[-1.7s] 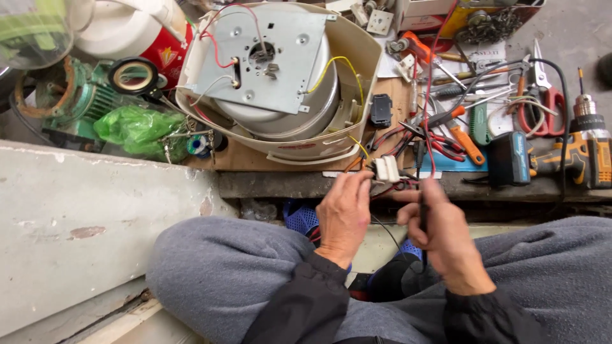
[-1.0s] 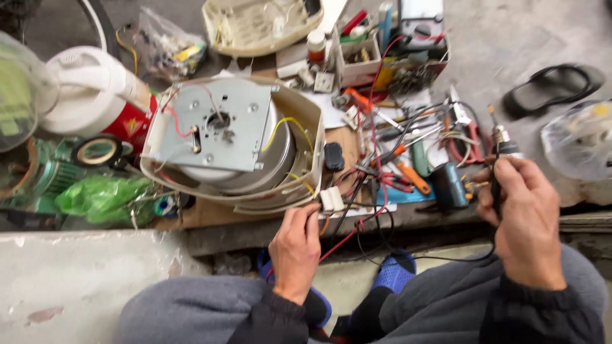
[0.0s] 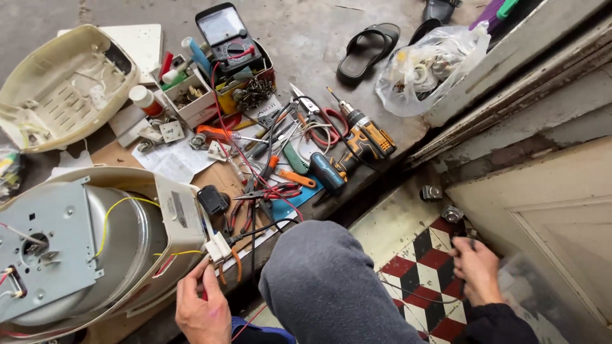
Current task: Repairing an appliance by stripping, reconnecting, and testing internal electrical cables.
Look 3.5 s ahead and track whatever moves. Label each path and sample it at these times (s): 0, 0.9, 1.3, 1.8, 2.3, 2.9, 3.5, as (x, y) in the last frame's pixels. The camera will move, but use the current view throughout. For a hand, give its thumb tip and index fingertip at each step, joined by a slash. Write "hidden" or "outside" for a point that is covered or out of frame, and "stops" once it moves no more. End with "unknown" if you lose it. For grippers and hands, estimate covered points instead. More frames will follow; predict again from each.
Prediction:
black power cord with plug: (335, 131) (348, 157) (371, 42) (346, 28) (365, 77) (384, 83) (386, 82)
black multimeter probe with lead: (469, 247) (399, 197) (441, 76) (390, 43) (282, 219) (290, 223) (288, 222)
red multimeter probe with lead: (203, 289) (203, 291) (193, 294) (188, 301) (199, 294) (223, 293) (224, 289)
left hand: (209, 272)/(207, 264) (211, 276)/(210, 269) (201, 280)/(200, 272) (193, 286)/(191, 278) (204, 281)/(202, 273) (227, 280)/(226, 274) (230, 277)/(227, 270)
right hand: (457, 240)/(453, 241) (390, 194)/(399, 200) (417, 72)/(427, 101) (377, 45)/(387, 16) (274, 208)/(269, 207) (284, 213)/(284, 221) (282, 212)/(278, 216)

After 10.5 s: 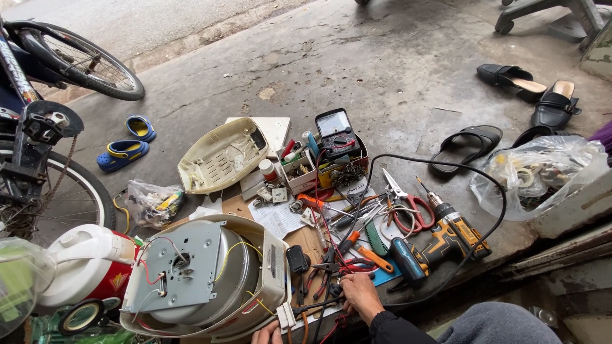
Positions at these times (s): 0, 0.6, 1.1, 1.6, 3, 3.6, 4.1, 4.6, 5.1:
black power cord with plug: (489, 176) (488, 175) (487, 174) (487, 174) (488, 175) (484, 178) (476, 168) (484, 167) (494, 174)
black multimeter probe with lead: (343, 289) (345, 289) (344, 291) (345, 291) (348, 296) (344, 295) (351, 281) stops
right hand: (345, 284)/(338, 292) (346, 283)/(338, 289) (345, 284)/(338, 287) (347, 284)/(339, 286) (345, 285)/(338, 282) (344, 287)/(337, 284) (349, 268)/(343, 261) stops

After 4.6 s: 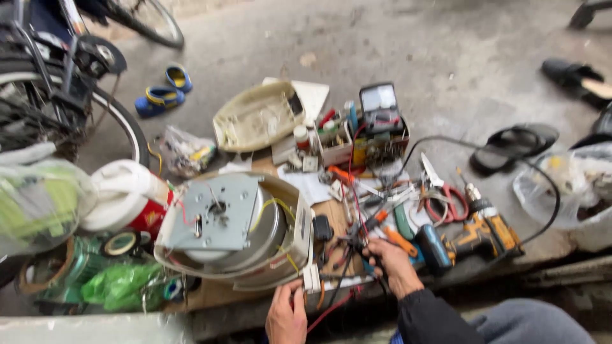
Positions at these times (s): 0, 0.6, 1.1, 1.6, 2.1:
black power cord with plug: (537, 167) (546, 176) (549, 180) (541, 190) (527, 169)
right hand: (374, 245)/(369, 238) (374, 247)/(367, 240) (373, 246)/(366, 238) (370, 255)/(364, 255) (371, 240)/(370, 233)

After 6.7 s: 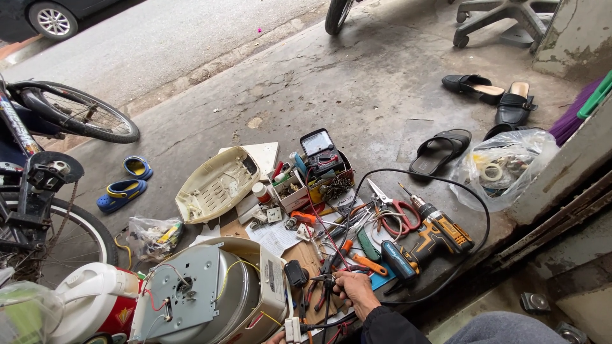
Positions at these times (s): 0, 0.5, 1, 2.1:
black power cord with plug: (473, 193) (473, 193) (465, 194) (364, 173)
right hand: (340, 282)/(334, 275) (339, 281)/(333, 275) (338, 278)/(333, 279) (335, 267)/(337, 261)

